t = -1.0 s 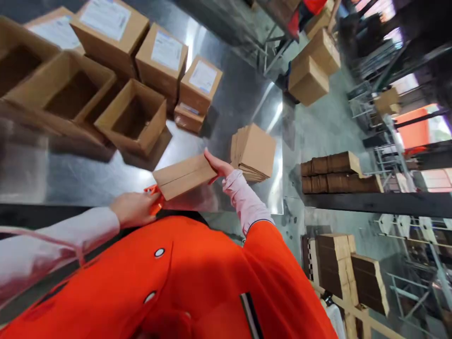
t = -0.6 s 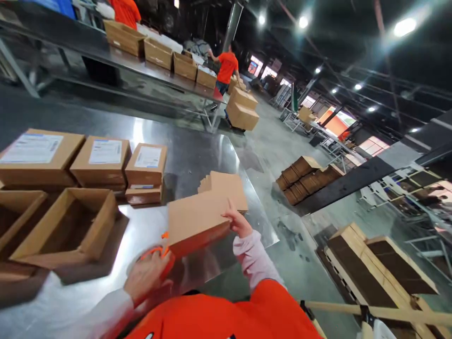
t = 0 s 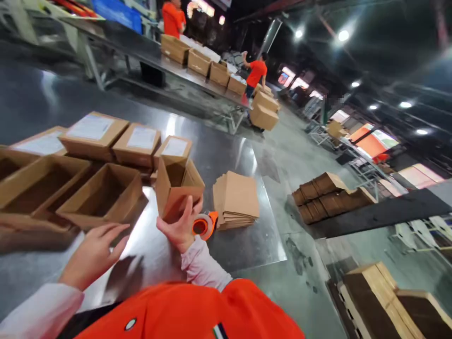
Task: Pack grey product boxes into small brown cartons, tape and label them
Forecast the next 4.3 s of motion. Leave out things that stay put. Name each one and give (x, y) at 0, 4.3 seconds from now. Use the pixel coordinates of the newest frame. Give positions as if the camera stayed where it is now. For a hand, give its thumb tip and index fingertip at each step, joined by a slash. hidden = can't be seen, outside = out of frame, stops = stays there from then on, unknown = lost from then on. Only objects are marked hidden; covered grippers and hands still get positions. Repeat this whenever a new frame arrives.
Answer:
small brown carton: (179, 188) (81, 201)
left hand: (125, 232)/(130, 227) outside
right hand: (157, 221)/(186, 196) outside

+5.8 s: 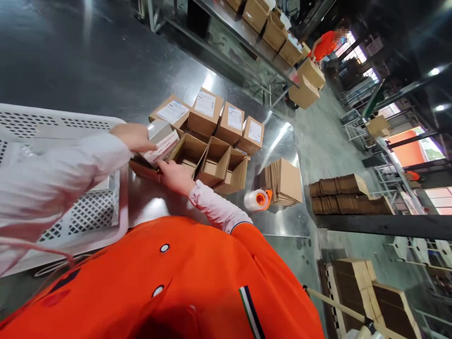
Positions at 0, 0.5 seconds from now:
grey product box: (154, 159) (169, 163)

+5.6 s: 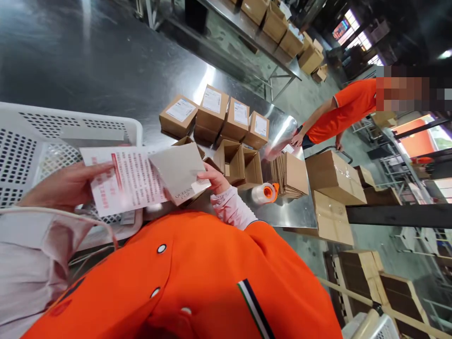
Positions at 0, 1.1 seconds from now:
right hand: (193, 176)/(186, 163) (177, 185)/(183, 176)

